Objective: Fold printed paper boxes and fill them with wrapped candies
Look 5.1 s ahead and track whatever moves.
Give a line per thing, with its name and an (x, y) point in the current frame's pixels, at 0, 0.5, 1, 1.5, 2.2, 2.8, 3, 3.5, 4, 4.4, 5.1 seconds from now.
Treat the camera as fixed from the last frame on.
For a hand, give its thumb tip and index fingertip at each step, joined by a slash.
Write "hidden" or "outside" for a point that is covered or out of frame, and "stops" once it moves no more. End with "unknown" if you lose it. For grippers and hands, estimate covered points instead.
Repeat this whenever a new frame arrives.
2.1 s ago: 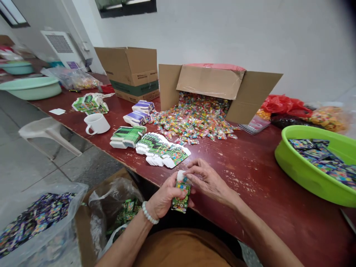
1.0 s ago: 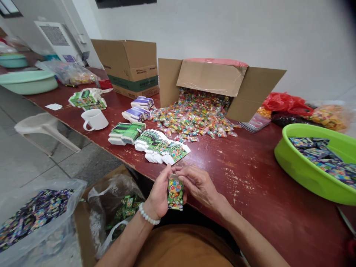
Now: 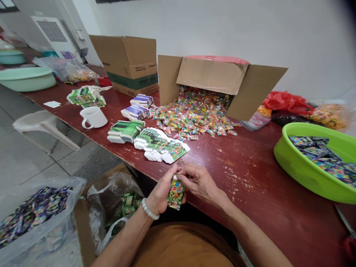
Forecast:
green printed paper box: (176, 192) (172, 184) (170, 184) (163, 185) hidden hidden hidden hidden hidden hidden hidden
green printed paper box: (177, 150) (177, 150) (177, 150) (177, 150) (176, 151) (173, 186) (174, 185) (177, 174) (181, 182) (179, 186) (180, 188)
left hand: (178, 166)/(185, 173) (173, 159)/(180, 171) (169, 164)/(176, 167) (168, 175)/(167, 169) (133, 176)/(131, 169) (180, 195)/(194, 190) (180, 199)/(192, 188) (192, 182)/(190, 176) (183, 176)/(180, 166) (183, 172)/(182, 171) (179, 165)/(190, 168)
right hand: (179, 175)/(178, 181) (176, 204)/(171, 167) (176, 199)/(168, 166) (163, 205)/(160, 169) (182, 150)/(188, 148) (180, 163)/(180, 163) (182, 162)/(179, 158) (182, 169)/(183, 167) (185, 165)/(185, 165) (184, 169)/(184, 162) (183, 169)/(184, 171)

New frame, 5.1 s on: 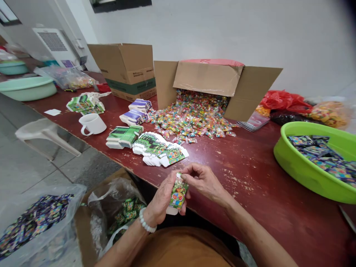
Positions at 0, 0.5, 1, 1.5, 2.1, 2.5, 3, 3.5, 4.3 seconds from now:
green printed paper box: (178, 194) (177, 193) (179, 200) (151, 220) (167, 192) (167, 197) (166, 198) (164, 197) hidden
small wrapped candy packet: hidden hidden (189, 141) (194, 146) hidden hidden hidden hidden hidden
left hand: (176, 171)/(188, 172) (175, 172)/(183, 165) (181, 188)/(185, 184) (155, 227)/(159, 216) (178, 191)/(178, 179) (168, 176)/(176, 174) (165, 172)/(179, 168) (168, 174)/(177, 167) (122, 186)/(120, 182)
right hand: (181, 175)/(181, 176) (182, 175)/(185, 181) (191, 147)/(187, 141) (196, 145)/(193, 146) (173, 177)/(174, 178) (173, 178)/(172, 170) (174, 182)/(172, 187) (165, 207)/(166, 186) (177, 156)/(184, 147)

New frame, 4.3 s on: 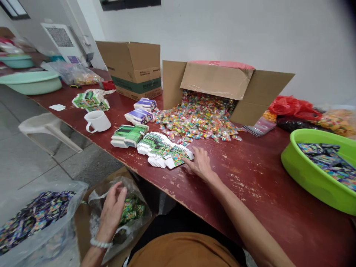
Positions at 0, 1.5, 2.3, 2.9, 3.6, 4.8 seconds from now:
green printed paper box: (180, 156) (182, 199) (181, 202) (183, 200) (178, 207) (186, 189)
left hand: (127, 186)/(124, 182) (188, 199)/(199, 205) (188, 195)/(199, 204) (192, 203)/(195, 206) (191, 202)/(196, 219) (186, 183)/(181, 172)
right hand: (183, 158)/(190, 149) (188, 187)/(188, 173) (189, 194)/(186, 188) (191, 193)/(189, 188) (196, 207)/(188, 187) (192, 178)/(189, 171)

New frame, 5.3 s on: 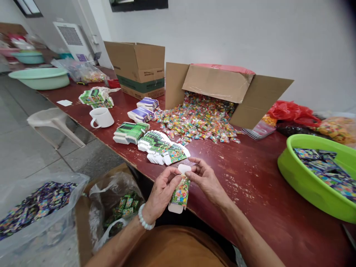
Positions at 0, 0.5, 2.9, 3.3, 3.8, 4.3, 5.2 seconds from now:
green printed paper box: (180, 192) (177, 193) (171, 190) (176, 187) (177, 190) (173, 192) (175, 198)
handful of wrapped candy packets: hidden hidden (214, 148) (214, 172) stops
small wrapped candy packet: hidden hidden hidden (214, 147) (214, 147) (212, 143) (177, 184)
left hand: (182, 177)/(181, 176) (176, 171)/(188, 174) (176, 188)/(180, 180) (184, 184)/(182, 177) (184, 189)/(184, 180) (179, 190)/(179, 180) (182, 187)/(187, 181)
right hand: (185, 172)/(186, 166) (186, 177)/(183, 181) (210, 151)/(210, 151) (219, 155)/(220, 153) (216, 149)/(219, 151) (210, 147)/(206, 147) (181, 181)/(178, 182)

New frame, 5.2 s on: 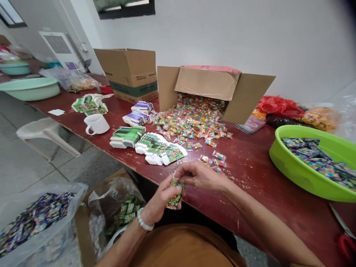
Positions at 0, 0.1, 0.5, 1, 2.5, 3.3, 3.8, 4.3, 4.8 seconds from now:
green printed paper box: (174, 154) (174, 154) (174, 154) (174, 154) (172, 155) (170, 189) (172, 191) (176, 195) (174, 199)
left hand: (181, 183)/(185, 178) (173, 173)/(183, 177) (173, 173)/(179, 179) (169, 169)/(181, 167) (150, 176)/(148, 167) (174, 195)/(188, 185) (175, 198)/(190, 194) (180, 192)/(193, 196) (183, 199)/(189, 206)
right hand: (179, 178)/(177, 179) (181, 171)/(179, 169) (176, 176)/(174, 174) (174, 177)/(175, 179) (180, 157)/(185, 154) (176, 165)/(177, 165) (180, 165)/(179, 162) (181, 184)/(182, 180) (190, 195)/(185, 189)

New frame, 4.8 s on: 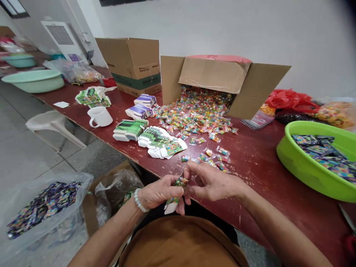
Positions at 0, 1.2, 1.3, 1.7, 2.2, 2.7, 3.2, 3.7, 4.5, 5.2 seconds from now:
green printed paper box: (176, 193) (178, 179) (180, 183) (178, 184) (176, 184) (176, 181) (178, 181) (163, 209) (169, 183) (170, 188)
small wrapped candy packet: hidden hidden hidden hidden hidden hidden hidden (206, 150) (176, 171) hidden
left hand: (186, 192)/(191, 200) (178, 170)/(175, 165) (179, 170)/(177, 168) (178, 170)/(177, 169) (176, 166)/(183, 170) (172, 164)/(186, 172) (178, 170)/(181, 166) (164, 212)/(168, 202) (177, 180)/(181, 174) (170, 165)/(181, 169)
right hand: (192, 190)/(187, 183) (183, 165)/(183, 166) (183, 164)/(185, 170) (182, 165)/(184, 170) (181, 167)/(180, 170) (180, 164)/(180, 167) (190, 161)/(187, 158) (206, 151)/(208, 152) (180, 169)/(176, 164) (177, 173)/(174, 177)

